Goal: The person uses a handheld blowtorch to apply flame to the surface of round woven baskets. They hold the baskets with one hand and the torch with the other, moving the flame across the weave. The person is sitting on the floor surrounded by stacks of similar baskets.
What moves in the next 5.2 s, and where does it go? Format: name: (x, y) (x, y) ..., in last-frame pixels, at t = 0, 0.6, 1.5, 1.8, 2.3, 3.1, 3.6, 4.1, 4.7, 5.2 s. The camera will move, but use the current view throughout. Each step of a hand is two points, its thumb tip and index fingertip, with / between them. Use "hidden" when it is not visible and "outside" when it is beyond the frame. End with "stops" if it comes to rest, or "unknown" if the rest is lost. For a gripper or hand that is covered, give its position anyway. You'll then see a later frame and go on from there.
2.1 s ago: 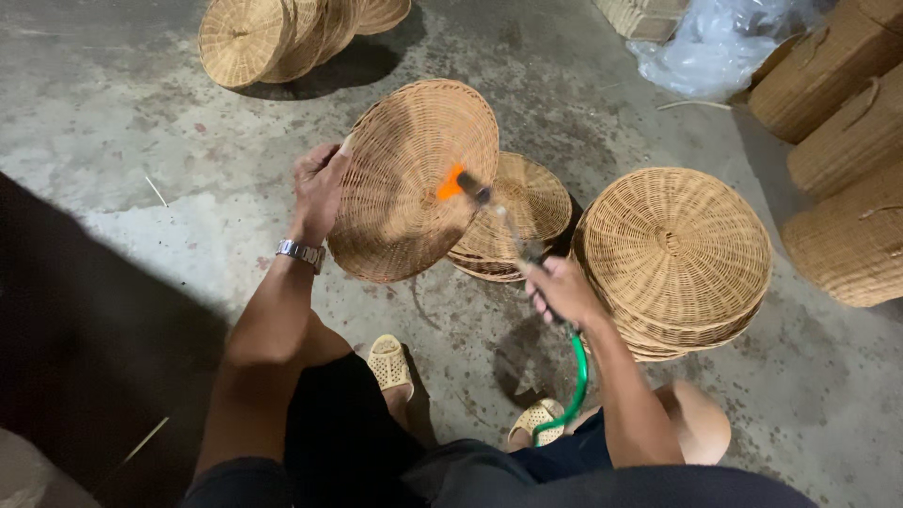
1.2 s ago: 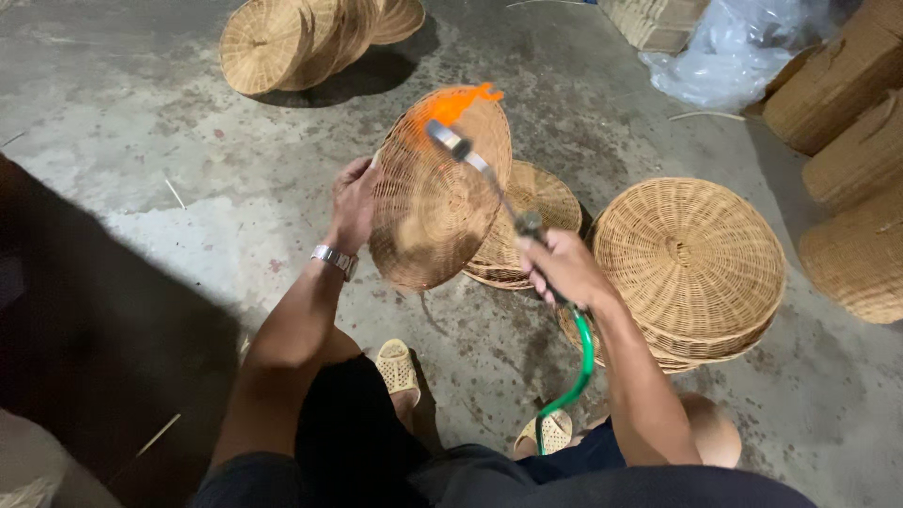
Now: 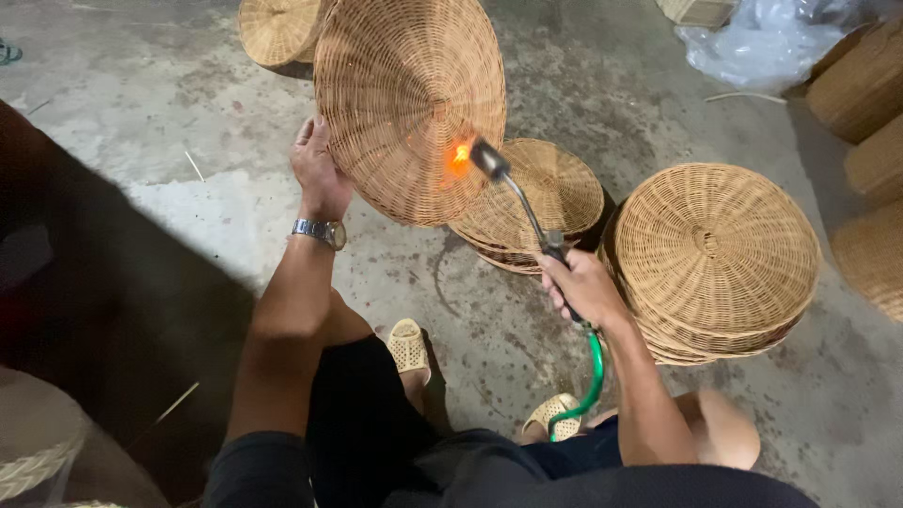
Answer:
round woven basket tray: (411, 106) (420, 100) (471, 99) (549, 173) (537, 191) (537, 191) (537, 191) (537, 191) (537, 191) hidden
blowtorch with green hose: (538, 229) (535, 260) (711, 217) (727, 238) (649, 243) (667, 229) (811, 338) outside outside outside
left hand: (320, 118)/(332, 112) (313, 108)/(327, 99) (437, 107)/(438, 92) (582, 230)/(591, 207) (667, 287)/(653, 257) (640, 244)/(628, 226) (746, 396)/(772, 337) (875, 465)/outside outside outside
right hand: (537, 259)/(545, 285) (544, 285)/(559, 307) (694, 243)/(681, 267) (704, 269)/(690, 284) (606, 296)/(612, 286) (638, 270)/(643, 258) (764, 365)/(793, 363) outside outside outside

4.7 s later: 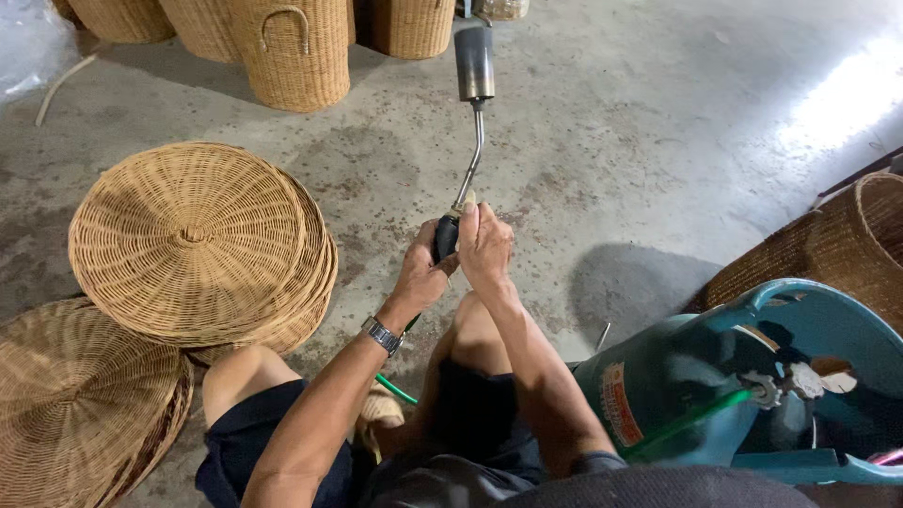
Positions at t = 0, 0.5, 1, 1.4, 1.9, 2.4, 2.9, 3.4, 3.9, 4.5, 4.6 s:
blowtorch with green hose: (463, 190) (468, 189) (472, 175) (479, 185) (490, 169) (497, 165) (523, 169) (585, 182) (736, 287) (723, 325) (732, 327)
gas cylinder valve knob: (804, 380) (804, 380) (796, 376) (791, 373) (791, 354) (793, 355) (798, 355) (799, 337) (800, 314) stops
left hand: (458, 257)/(451, 227) (457, 253)/(453, 230) (468, 236)/(451, 229) (470, 240)/(453, 235) (477, 225)/(464, 218) (481, 224)/(467, 219) (497, 225)/(484, 210) (532, 220)/(541, 188) (626, 284)/(661, 253) (649, 321)/(645, 297) (659, 324)/(655, 298)
right hand: (470, 205)/(472, 225) (469, 219)/(472, 222) (723, 321)/(730, 308) (761, 366)/(797, 359) (748, 350)/(759, 325) (754, 343)/(790, 361) (761, 336)/(787, 358) (773, 334)/(787, 331) (483, 288)/(518, 243) (526, 271)/(545, 232) (539, 278)/(555, 237)

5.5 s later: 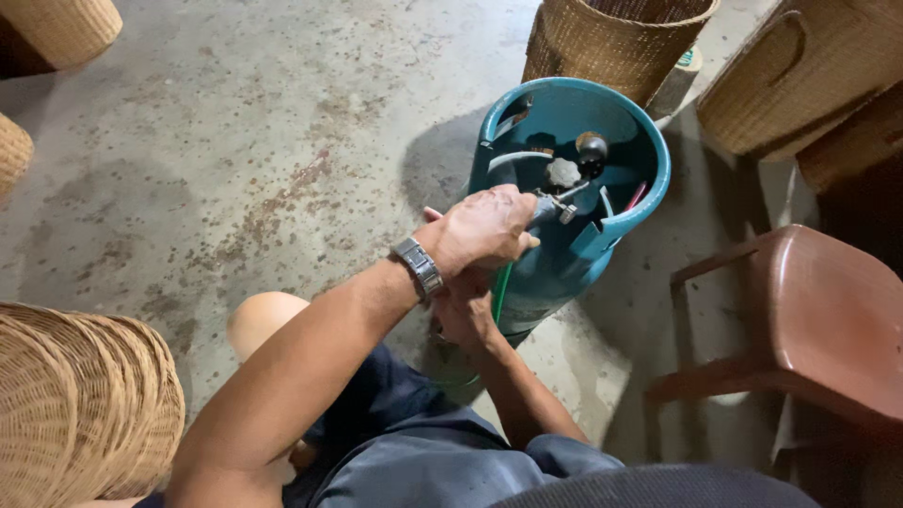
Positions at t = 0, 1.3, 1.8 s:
blowtorch with green hose: (559, 199) (566, 203) (607, 223)
left hand: (535, 242)/(520, 215) (415, 315)/(411, 276) (209, 354)/(181, 314)
right hand: (430, 268)/(434, 235) (575, 228)/(563, 210) (587, 192)/(589, 190)

